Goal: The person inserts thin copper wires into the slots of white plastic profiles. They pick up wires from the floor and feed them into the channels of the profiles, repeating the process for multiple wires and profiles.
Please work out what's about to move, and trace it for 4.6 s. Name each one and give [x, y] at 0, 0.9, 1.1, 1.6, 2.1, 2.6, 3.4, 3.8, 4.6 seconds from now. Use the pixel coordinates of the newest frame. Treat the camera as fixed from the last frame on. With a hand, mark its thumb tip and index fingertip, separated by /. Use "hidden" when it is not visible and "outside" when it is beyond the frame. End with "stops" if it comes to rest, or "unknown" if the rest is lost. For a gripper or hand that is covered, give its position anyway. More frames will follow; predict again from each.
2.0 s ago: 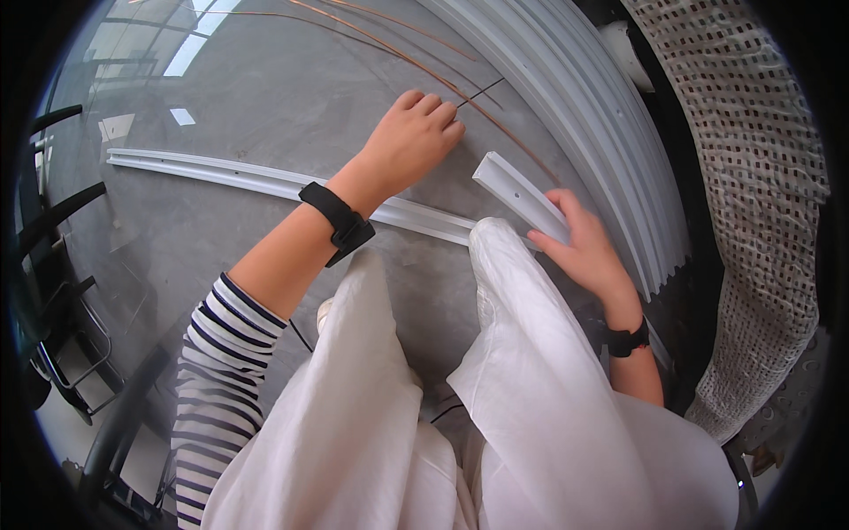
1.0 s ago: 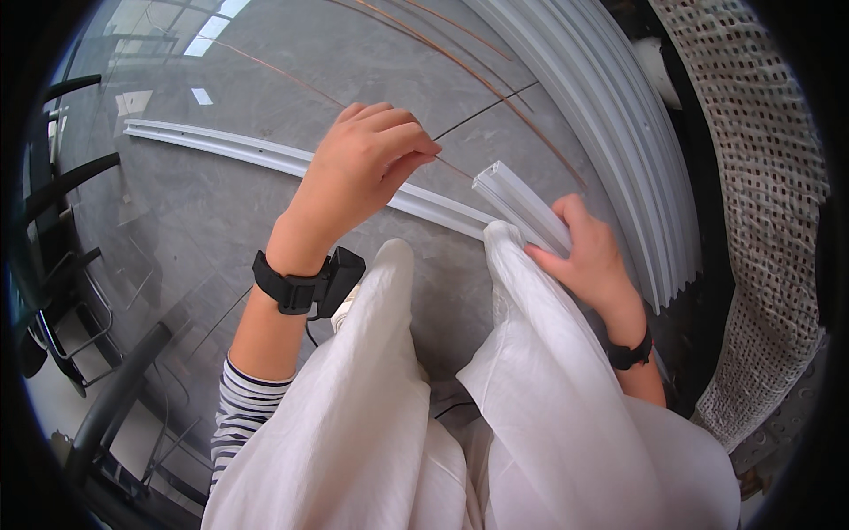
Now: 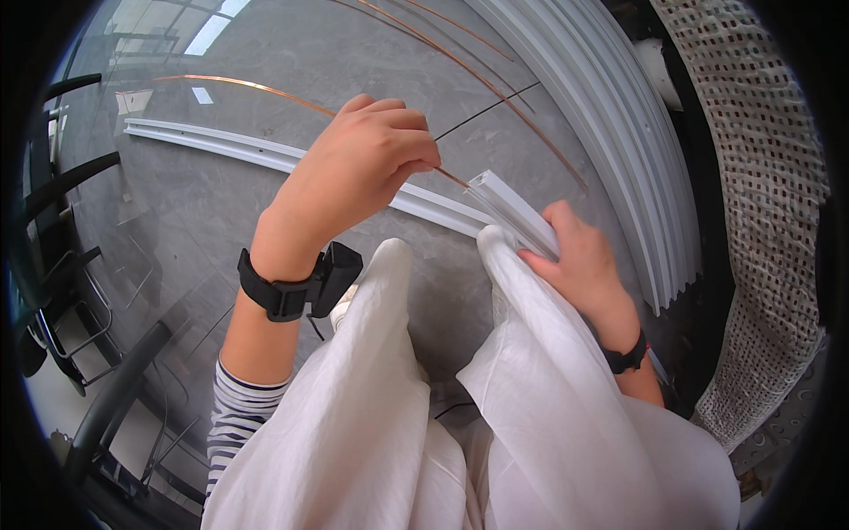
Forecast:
white plastic profile: [548, 245] [546, 240] [547, 239] [552, 243] [548, 248] [541, 234] [549, 248] [548, 242] [544, 221]
thin copper wire: [312, 105] [336, 96] [366, 108] [397, 133] [403, 148] [350, 116] [335, 87] [360, 129] [324, 105]
left hand: [423, 164]/[427, 165] [288, 65]/[299, 74] [326, 69]/[332, 82] [338, 87]/[353, 81] [342, 106]/[353, 113] [299, 89]/[324, 84] [372, 98]/[397, 108] [413, 135]/[436, 143] [362, 111]/[371, 119]
right hand: [526, 252]/[549, 224] [526, 244]/[545, 215] [528, 244]/[549, 217] [527, 242]/[542, 207] [521, 248]/[530, 215] [516, 239]/[526, 206] [529, 257]/[538, 222] [528, 250]/[539, 216] [530, 232]/[540, 195]

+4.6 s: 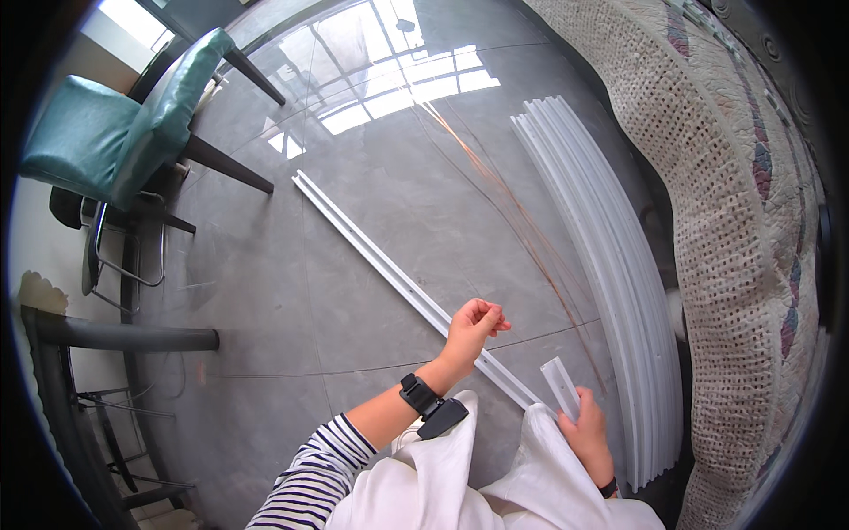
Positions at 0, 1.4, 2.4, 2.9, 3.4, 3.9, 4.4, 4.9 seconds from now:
white plastic profile: [573, 408] [564, 416] [560, 414] [558, 413] [560, 409] [557, 409] [553, 417] [556, 408]
thin copper wire: [478, 289] [514, 339] [511, 349] [501, 328] [511, 343] [510, 324] [509, 352] [504, 326]
left hand: [499, 306]/[500, 312] [508, 313]/[508, 314] [493, 314]/[492, 317] [519, 349]/[513, 352] [494, 307]/[490, 312] [520, 340]/[512, 344] [507, 319]/[501, 325] [517, 341]/[511, 344]

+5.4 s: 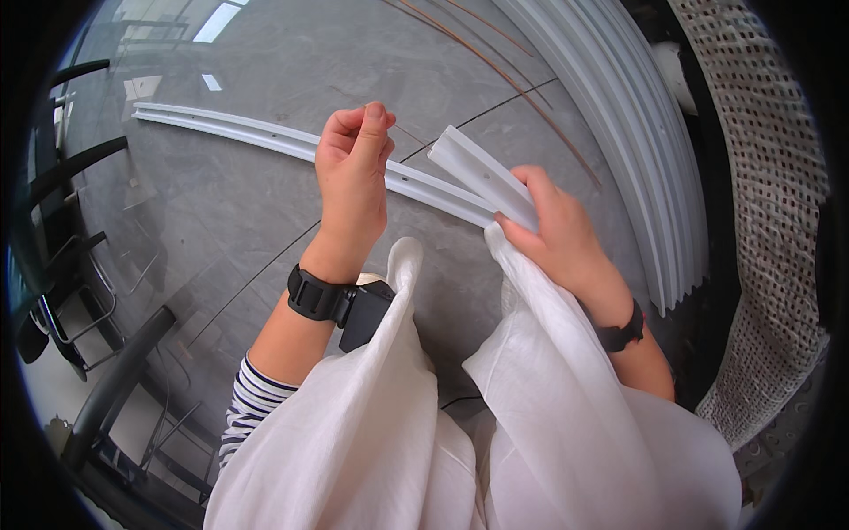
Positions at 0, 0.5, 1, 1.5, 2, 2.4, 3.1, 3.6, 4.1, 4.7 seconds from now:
white plastic profile: [528, 213] [527, 213] [532, 211] [543, 221] [547, 241] [549, 233] [546, 229] [448, 174] [575, 77] [561, 54]
thin copper wire: [411, 136] [407, 133] [411, 131] [411, 135] [424, 164] [451, 174] hidden hidden hidden hidden
left hand: [378, 108]/[377, 115] [378, 106]/[371, 97] [366, 124]/[371, 115] [364, 119]/[367, 109] [395, 137]/[389, 139] [442, 178]/[433, 177] [462, 191]/[455, 148] [191, 86]/[199, 76] [309, 87]/[322, 70] [340, 118]/[354, 107]
right hand: [503, 218]/[515, 178] [501, 215]/[513, 179] [506, 216]/[519, 177] [512, 228]/[518, 186] [514, 251]/[518, 215] [514, 242]/[520, 205] [509, 242]/[517, 198] [597, 293]/[611, 269] [631, 221]/[655, 207] [617, 155]/[640, 137]

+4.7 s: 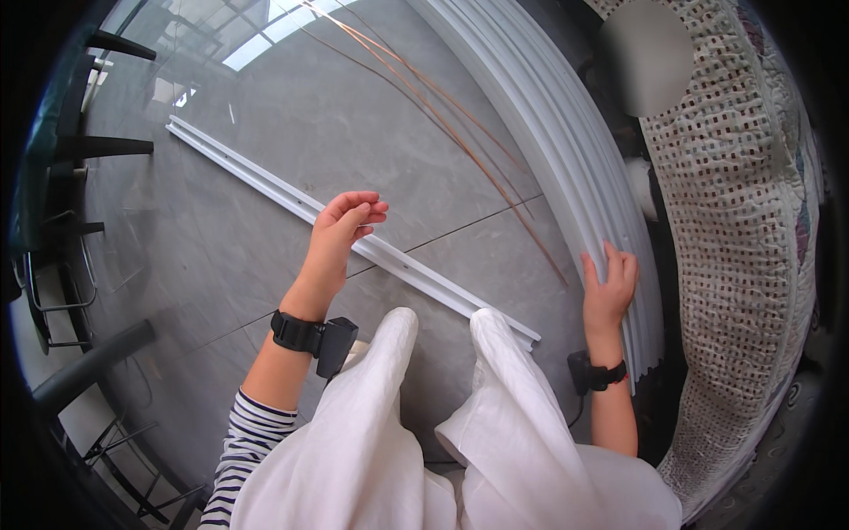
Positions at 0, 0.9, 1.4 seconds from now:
left hand: [362, 204]/[375, 196] [382, 220]/[392, 213] [407, 269]/[417, 254]
right hand: [585, 259]/[607, 244] [562, 263]/[573, 241] [547, 270]/[553, 267]

